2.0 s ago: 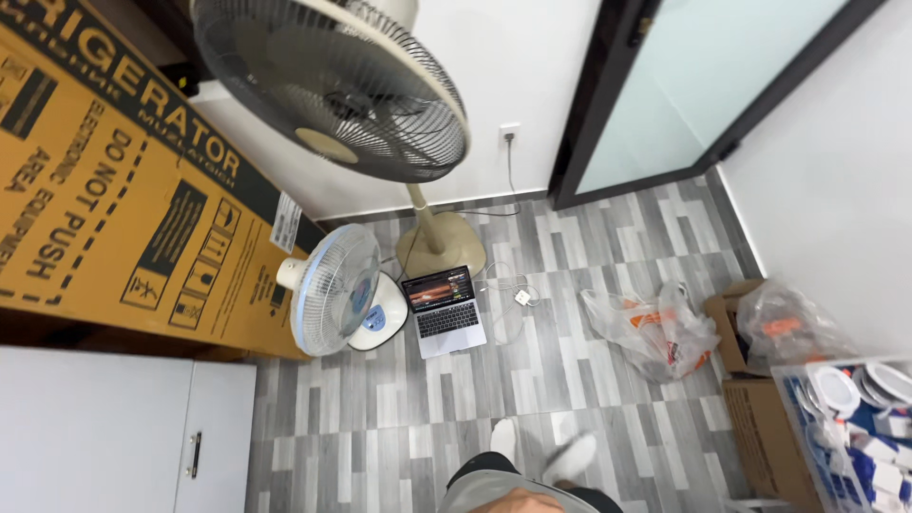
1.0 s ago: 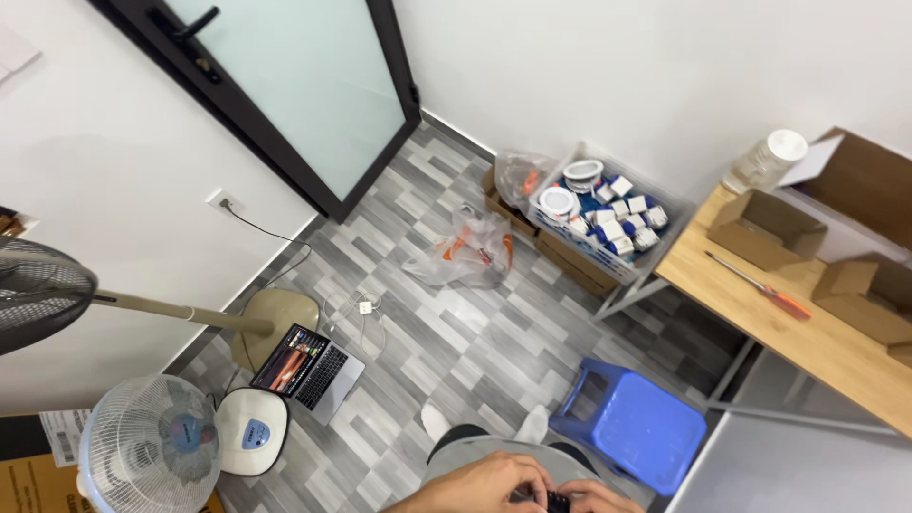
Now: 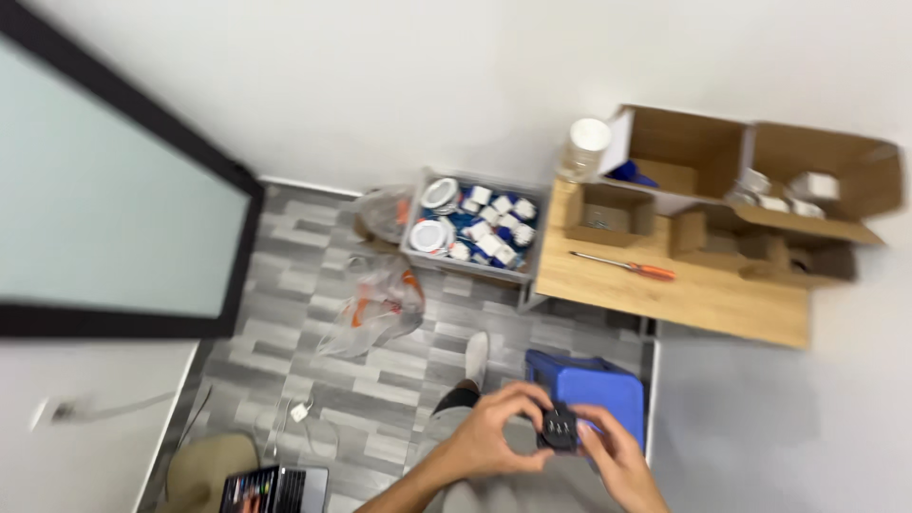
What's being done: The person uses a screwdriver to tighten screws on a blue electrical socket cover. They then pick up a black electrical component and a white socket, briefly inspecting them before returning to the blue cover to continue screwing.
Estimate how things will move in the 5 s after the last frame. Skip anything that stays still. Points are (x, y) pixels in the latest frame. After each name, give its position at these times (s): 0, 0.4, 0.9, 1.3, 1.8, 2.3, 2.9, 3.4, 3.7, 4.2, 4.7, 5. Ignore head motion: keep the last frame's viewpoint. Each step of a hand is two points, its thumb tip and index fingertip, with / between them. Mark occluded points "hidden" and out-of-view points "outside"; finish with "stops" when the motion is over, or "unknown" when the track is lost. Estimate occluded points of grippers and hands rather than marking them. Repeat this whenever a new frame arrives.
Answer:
blue socket cover with black insert: (559, 427) (570, 335) (573, 316) (604, 270) (724, 243) (718, 264) (691, 277) (665, 283) (652, 296) (648, 344) (620, 348) (621, 336)
white square socket housing: (818, 187) (818, 187) (818, 187) (818, 187) (818, 187) (818, 187) (791, 201) (789, 201) (774, 240) (745, 317) (702, 318) (697, 308)
left hand: (551, 453)/(537, 429) (557, 338)/(567, 305) (566, 293)/(573, 285) (594, 254)/(596, 249) (732, 263)/(726, 224) (729, 282)/(717, 246) (702, 292)/(688, 261) (674, 295)/(662, 268) (660, 309)/(649, 281) (663, 356)/(641, 327) (636, 363)/(611, 325) (623, 347)/(607, 316)
right hand: (582, 429)/(567, 413) (592, 351)/(591, 339) (589, 333)/(591, 321) (616, 272)/(616, 264) (748, 237)/(735, 238) (802, 188)/(821, 179) (773, 203)/(804, 193) (782, 204)/(797, 187) unknown

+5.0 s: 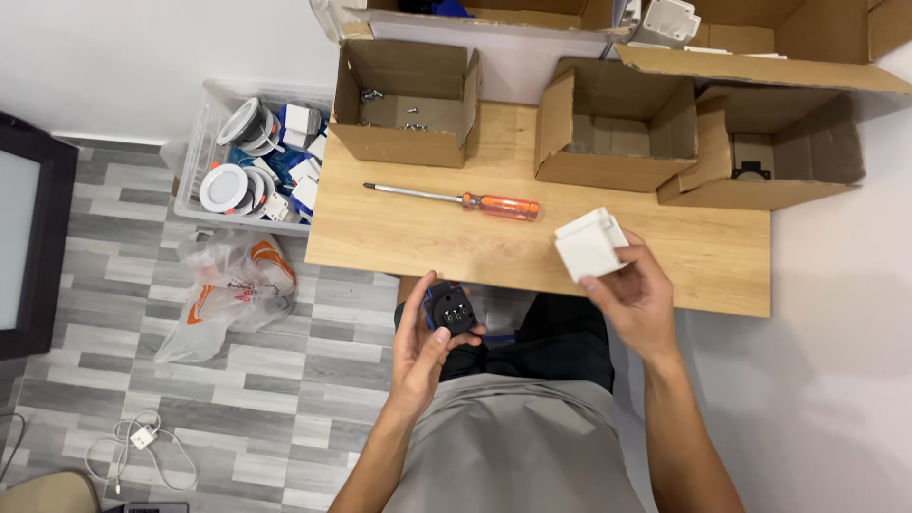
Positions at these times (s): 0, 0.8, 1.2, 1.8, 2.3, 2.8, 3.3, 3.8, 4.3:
blue socket cover with black insert: (450, 309) (464, 267) (463, 266) (538, 241) (583, 236) (576, 240) stops
white square socket housing: (591, 245) (570, 240) (576, 245) (572, 244) (577, 265) (576, 252) stops
left hand: (449, 329)/(431, 274) (485, 296)/(451, 230) (491, 293)/(448, 228) (550, 271)/(528, 204) (596, 264)/(592, 199) (590, 263)/(586, 201) (591, 267)/(584, 202) (590, 253)/(581, 203) (592, 254)/(584, 205)
right hand: (587, 278)/(609, 262) (554, 268)/(572, 256) (548, 271)/(602, 225) (548, 268)/(596, 220) (548, 269)/(594, 222) (548, 268)/(594, 218) stops

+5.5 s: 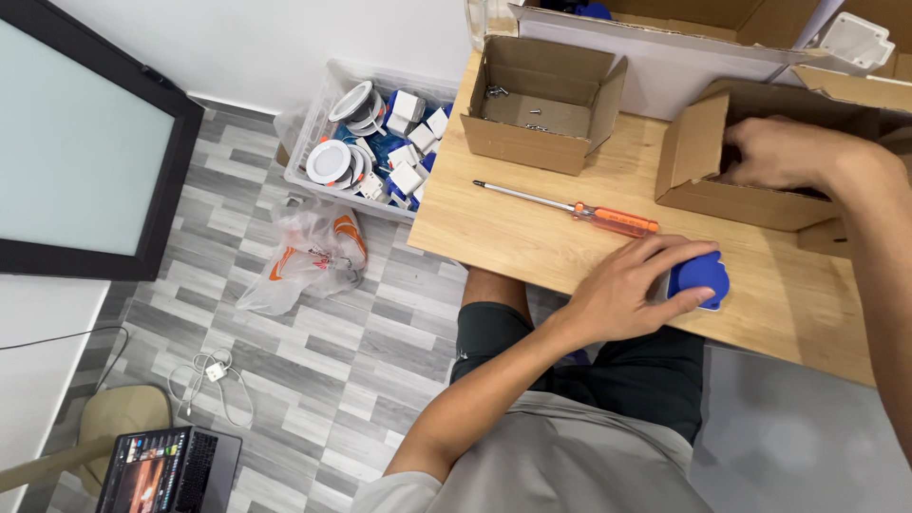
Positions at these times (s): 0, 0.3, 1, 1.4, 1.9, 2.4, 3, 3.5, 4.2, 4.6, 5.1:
blue socket cover with black insert: (700, 278) (699, 279) (667, 294) (574, 333) (549, 334) (552, 332) (556, 333) (563, 333) (561, 333) (563, 335) (595, 349)
white square socket housing: (690, 289) (689, 290) (658, 314) (578, 363) (550, 363) (553, 362) (558, 362) (566, 364) (561, 363) (565, 366) (593, 372)
small white round plug: (747, 163) (752, 160) (749, 339) (667, 361) (602, 363) (595, 361) (594, 362) (593, 368) (591, 368) (586, 375) hidden
left hand: (703, 295)/(713, 249) (705, 304)/(711, 246) (679, 336)/(671, 257) (559, 345)/(571, 318) (535, 333)/(546, 321) (542, 334)/(551, 321) (548, 335)/(556, 322) (560, 340)/(565, 322) (557, 336)/(564, 320) (562, 340)/(565, 322) (609, 373)/(600, 328)
right hand: (733, 176)/(725, 183) (747, 171)/(745, 152) (741, 347)/(766, 339) (655, 372)/(672, 352) (605, 372)/(606, 352) (603, 371)/(597, 356) (599, 370)/(595, 357) (591, 371)/(591, 360) (592, 380)/(588, 352) (589, 382)/(583, 369) (623, 368)/(598, 374)

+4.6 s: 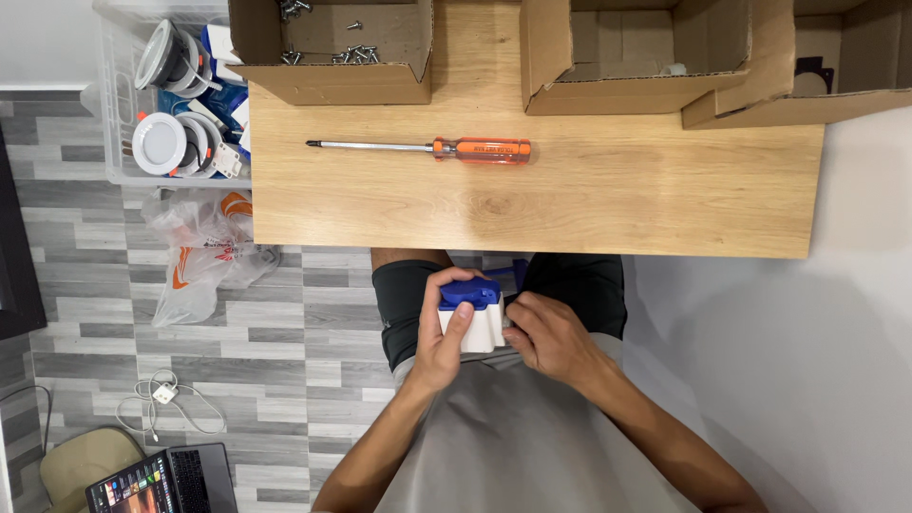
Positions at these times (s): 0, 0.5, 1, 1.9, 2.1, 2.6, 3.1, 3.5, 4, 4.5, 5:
blue socket cover with black insert: (469, 294) (492, 318) (524, 361) (490, 289) (469, 233) (474, 246) (461, 235) (461, 222) (464, 220) (482, 218) (488, 221)
white square socket housing: (477, 326) (495, 345) (524, 368) (487, 302) (462, 250) (468, 259) (457, 246) (459, 234) (459, 233) (479, 232) (489, 243)
orange-handled screwdriver: (426, 148) (426, 148) (426, 148) (426, 148) (426, 148) (425, 145) (438, 58) (369, 5) (361, 13) (471, 11) (541, 9)
small silver screw: hidden hidden hidden hidden hidden hidden hidden hidden hidden (311, 12) outside
left hand: (466, 301)/(469, 277) (512, 339)/(493, 289) (529, 390)/(546, 352) (514, 311)/(509, 270) (501, 246)/(459, 192) (507, 271)/(483, 207) (500, 260)/(468, 189) (496, 249)/(471, 183) (498, 247)/(473, 181) (513, 244)/(486, 178) (398, 53)/(331, 9)
right hand: (509, 331)/(503, 316) (537, 311)/(516, 319) (543, 283)/(542, 317) (529, 251)/(522, 247) (521, 194)/(527, 167) (491, 175)/(476, 138) (527, 88)/(544, 38) (406, 20)/outside (394, 29)/outside (542, 35)/outside (661, 29)/outside

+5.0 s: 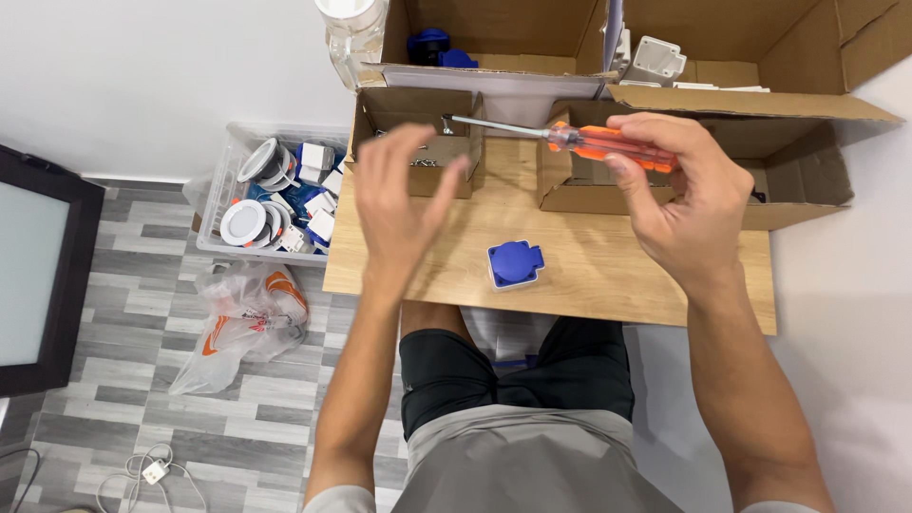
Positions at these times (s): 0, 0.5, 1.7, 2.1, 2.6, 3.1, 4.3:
orange-handled screwdriver: (553, 135) (555, 140) (574, 163) (599, 190) (576, 192) (577, 198) (580, 200)
small silver screw: (446, 125) (445, 124) (463, 149) (510, 212) (544, 243) (552, 244) (554, 242)
left hand: (464, 157)/(431, 131) (450, 128)/(445, 121) (463, 148)/(456, 145) (506, 215)/(506, 207) (549, 284)/(528, 234) (555, 291)/(539, 238) (561, 291)/(544, 240)
right hand: (619, 148)/(630, 129) (615, 156)/(627, 140) (647, 176)/(639, 178) (648, 197)/(697, 107) (609, 156)/(602, 95) (607, 167)/(592, 108) (530, 167)/(582, 113)

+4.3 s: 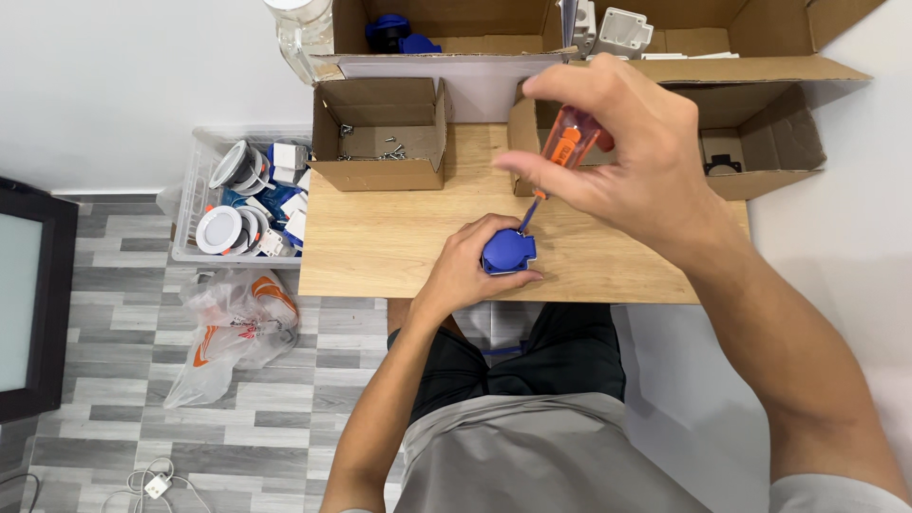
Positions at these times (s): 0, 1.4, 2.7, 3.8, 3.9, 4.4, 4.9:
right hand: (490, 158)/(536, 97) (497, 162)/(508, 77) (567, 169)/(520, 91) (558, 159)/(521, 70) (567, 165)/(522, 84) (507, 174)/(539, 95) (563, 187)/(524, 93)

